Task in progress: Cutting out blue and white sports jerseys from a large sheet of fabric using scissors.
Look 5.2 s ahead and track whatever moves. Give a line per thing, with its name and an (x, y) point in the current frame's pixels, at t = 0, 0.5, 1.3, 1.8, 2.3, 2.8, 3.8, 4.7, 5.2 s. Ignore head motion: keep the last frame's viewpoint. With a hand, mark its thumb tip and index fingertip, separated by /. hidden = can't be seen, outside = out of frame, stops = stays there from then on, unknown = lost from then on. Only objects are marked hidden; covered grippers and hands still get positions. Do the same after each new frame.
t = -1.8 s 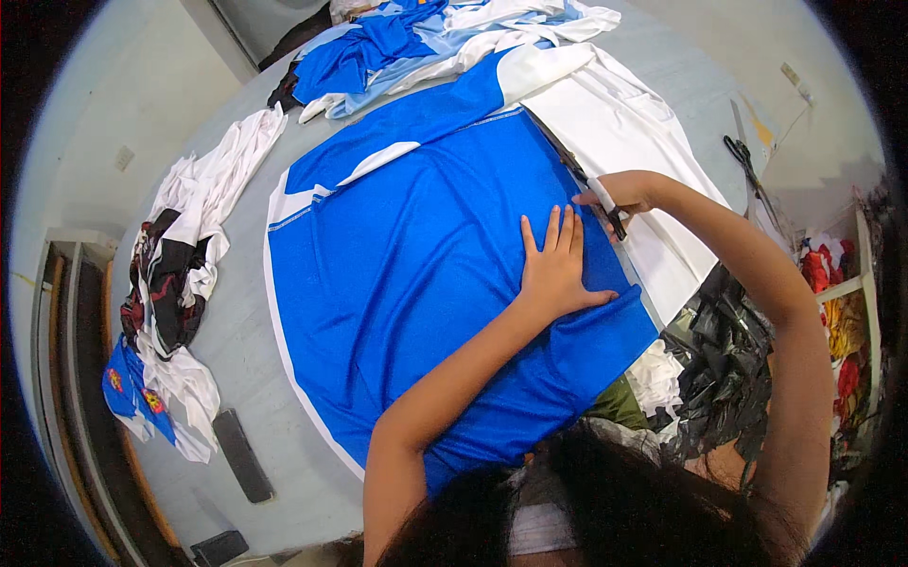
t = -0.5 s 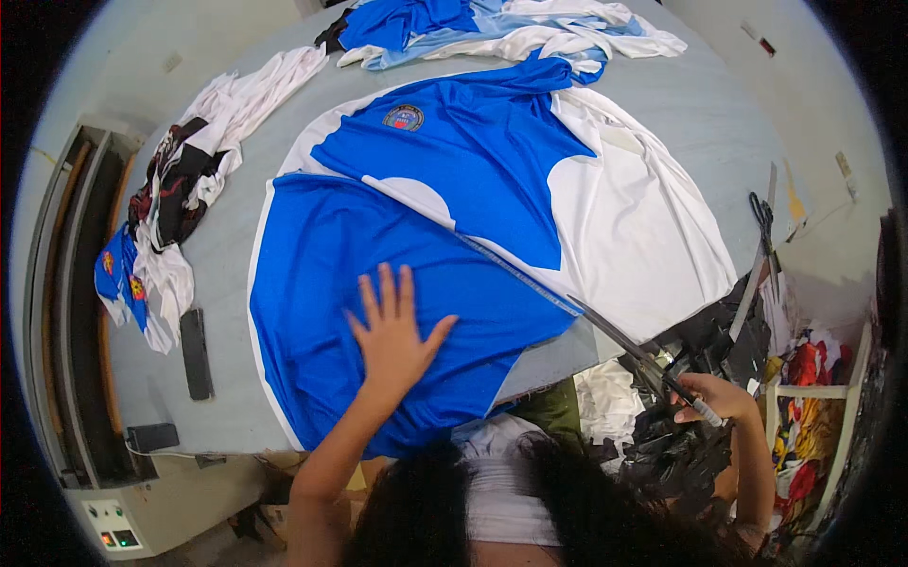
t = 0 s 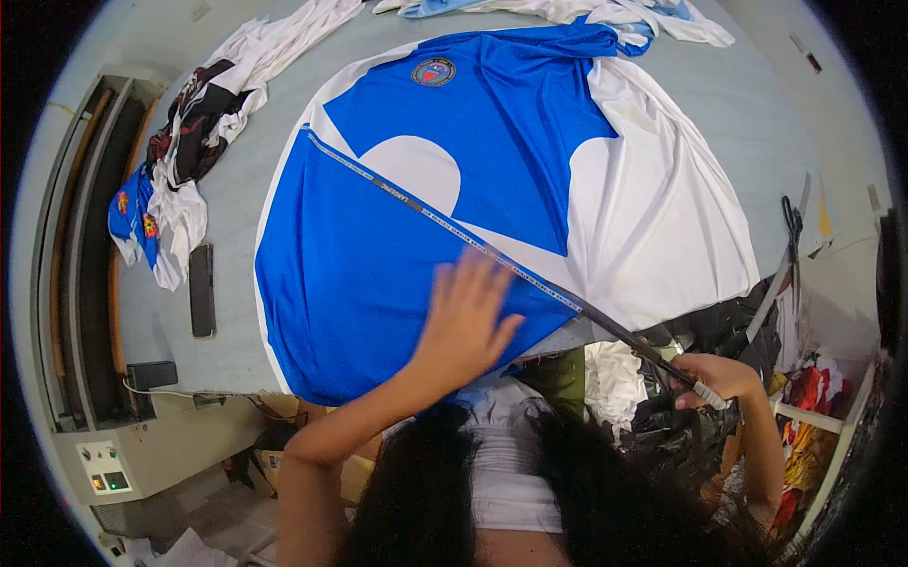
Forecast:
large black tailor's scissors with white-wrapped handle: (645, 350) (646, 347) (644, 346) (636, 345) (608, 325) (598, 320) (561, 284) (508, 244) (476, 218)
left hand: (515, 328)/(505, 270) (540, 361)/(571, 331) (536, 364)/(565, 333) (539, 365)/(569, 333) (544, 366)/(569, 336) (549, 367)/(575, 336) (559, 366)/(577, 336) (561, 365)/(583, 336) (564, 364)/(585, 332)
right hand: (676, 409)/(678, 384) (671, 398)/(678, 377) (669, 394)/(682, 378) (653, 395)/(665, 371) (637, 383)/(656, 360) (622, 374)/(644, 359) (589, 342)/(615, 330) (539, 307)/(577, 296) (504, 276)/(551, 273)

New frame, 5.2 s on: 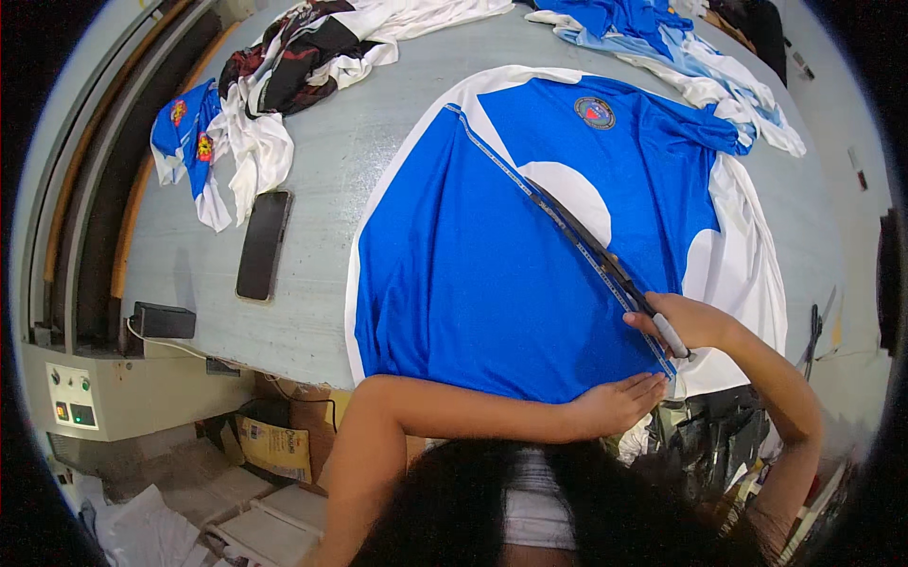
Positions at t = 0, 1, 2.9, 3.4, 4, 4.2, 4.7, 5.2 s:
large black tailor's scissors with white-wrapped handle: (610, 264) (560, 214) (530, 177) (496, 171) (489, 174) (481, 170) (473, 168) (448, 150)
left hand: (636, 410)/(661, 386) (641, 411)/(665, 385) (466, 154)/(434, 104) (460, 160)/(423, 100) unknown
right hand: (628, 326)/(656, 330) (586, 266)/(621, 283) (556, 226)/(605, 270) (545, 231)/(600, 258) (539, 223)/(583, 254) (533, 221)/(581, 256) (527, 218)/(571, 246) (510, 198)/(547, 216)

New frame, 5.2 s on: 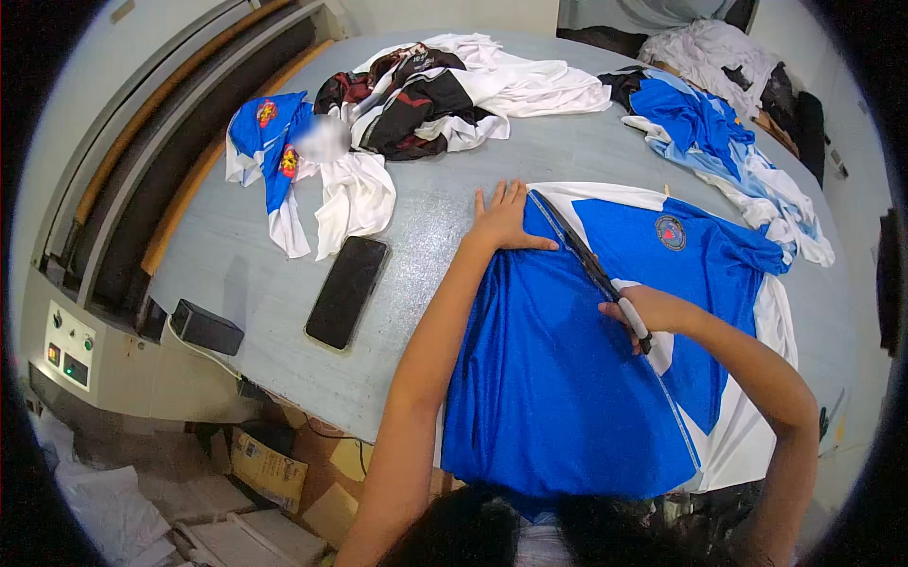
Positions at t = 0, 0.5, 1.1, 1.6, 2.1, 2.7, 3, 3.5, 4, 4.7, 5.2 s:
large black tailor's scissors with white-wrapped handle: (594, 271) (589, 261) (767, 340) (799, 372) (783, 404) stops
blue jersey panel with orange CIDG lettering: (556, 380) (556, 380) (556, 380) (556, 380) (529, 383) (604, 434) (656, 261) (653, 242) (631, 307) (629, 354) (631, 315)
blue and white jersey fabric with round badge: (714, 298) (714, 298) (770, 305) (823, 352) (815, 361) stops
left hand: (552, 256)/(518, 184) (552, 255)/(518, 184) (529, 244)/(500, 185) (524, 260)/(514, 213) (452, 258)/(421, 228) (496, 273)/(494, 275) (636, 134)/(619, 96) (582, 264)/(562, 234) (649, 302)/(639, 267) (635, 205)/(610, 171) (613, 143)/(605, 128)
right hand: (597, 305)/(622, 324) (594, 294)/(618, 317) (763, 377)/(772, 368) (802, 382)/(793, 394) (737, 422)/(753, 409) (764, 392)/(759, 384) (780, 227)/(795, 212) (612, 500)/(616, 463) (649, 395)/(673, 365) (660, 466)/(653, 423) (616, 422)/(628, 376)

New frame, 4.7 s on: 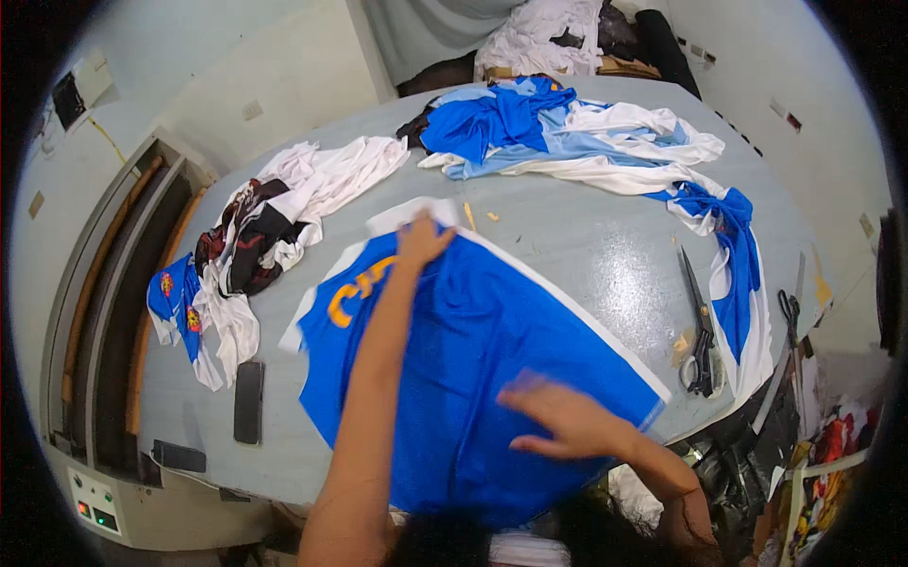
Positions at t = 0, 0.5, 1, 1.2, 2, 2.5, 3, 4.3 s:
large black tailor's scissors with white-wrapped handle: (702, 327) (702, 327) (702, 327) (702, 327) (702, 327) (702, 327) (702, 327) (646, 501)
blue jersey panel with orange CIDG lettering: (475, 369) (455, 339) (439, 355) (425, 363) (445, 362) (442, 362) (436, 365) (435, 370)
left hand: (460, 229)/(432, 210) (414, 188)/(405, 178) (395, 268)/(375, 248) (359, 242)/(341, 234) (527, 286)/(504, 255) (376, 361)/(352, 334) (415, 379)/(400, 342) (589, 467)/(588, 428)
right hand: (525, 465)/(502, 426) (473, 435)/(470, 390) (556, 458)/(548, 420) (554, 459)/(544, 433) (552, 469)/(549, 449) (621, 394)/(626, 365) (599, 452)/(602, 427) (669, 557)/(669, 549)

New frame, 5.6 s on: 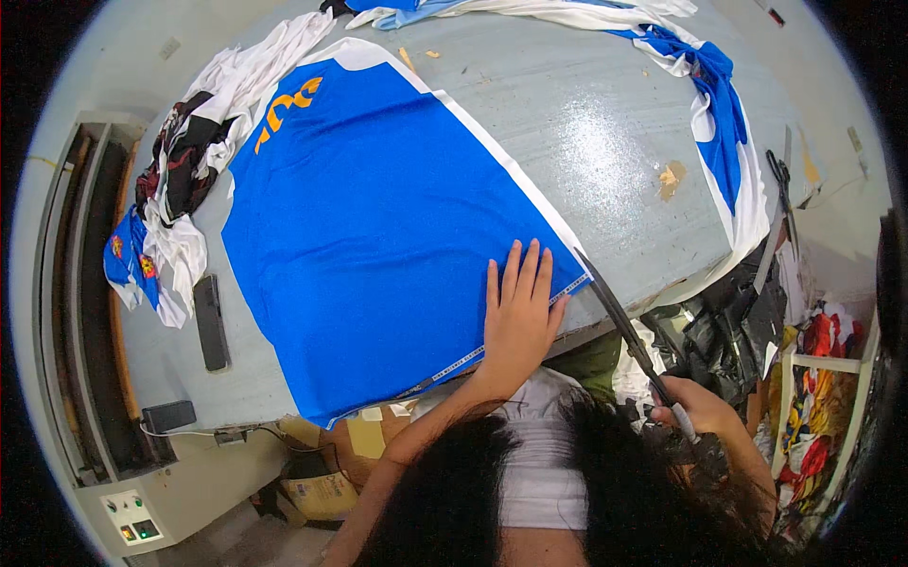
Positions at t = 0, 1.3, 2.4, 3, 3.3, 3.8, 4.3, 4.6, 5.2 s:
large black tailor's scissors with white-wrapped handle: (634, 344) (629, 331) (606, 299) (587, 273) (588, 268) (574, 249) (551, 222) (542, 210) (535, 205)
left hand: (564, 295)/(547, 253) (563, 300)/(528, 255) unknown
right hand: (651, 416)/(661, 407) (647, 405)/(669, 398) (624, 366)/(641, 361) (607, 335)/(634, 340) (605, 326)/(635, 332) (591, 303)/(628, 311) (571, 274)/(615, 293) (563, 257)/(604, 275) (565, 254)/(602, 274)

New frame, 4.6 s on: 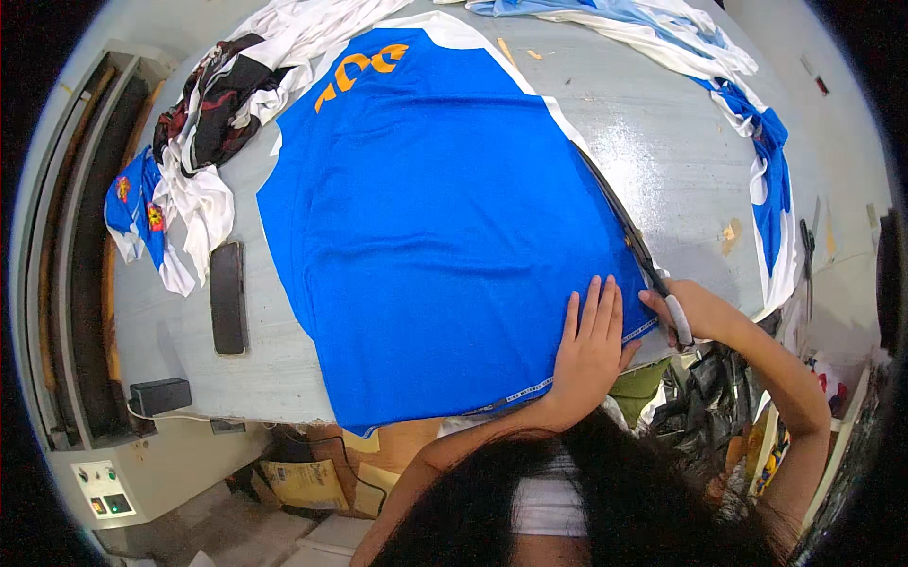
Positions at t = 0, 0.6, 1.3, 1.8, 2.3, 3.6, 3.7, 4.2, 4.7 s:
large black tailor's scissors with white-wrapped handle: (637, 247) (636, 240) (640, 264) (638, 255) (634, 246) (604, 184) (603, 185) (590, 168) (577, 141)
left hand: (637, 342)/(616, 290) (641, 382)/(632, 327) (623, 345)/(625, 299) (624, 354)/(626, 305) (627, 356)/(627, 309) unknown
right hand: (641, 293)/(665, 314) (647, 292)/(667, 314) (648, 316)/(648, 324) (647, 307)/(653, 315) (641, 303)/(653, 295) (611, 232)/(638, 258) (608, 228)/(633, 255) (595, 205)/(630, 243) (580, 176)/(614, 211)

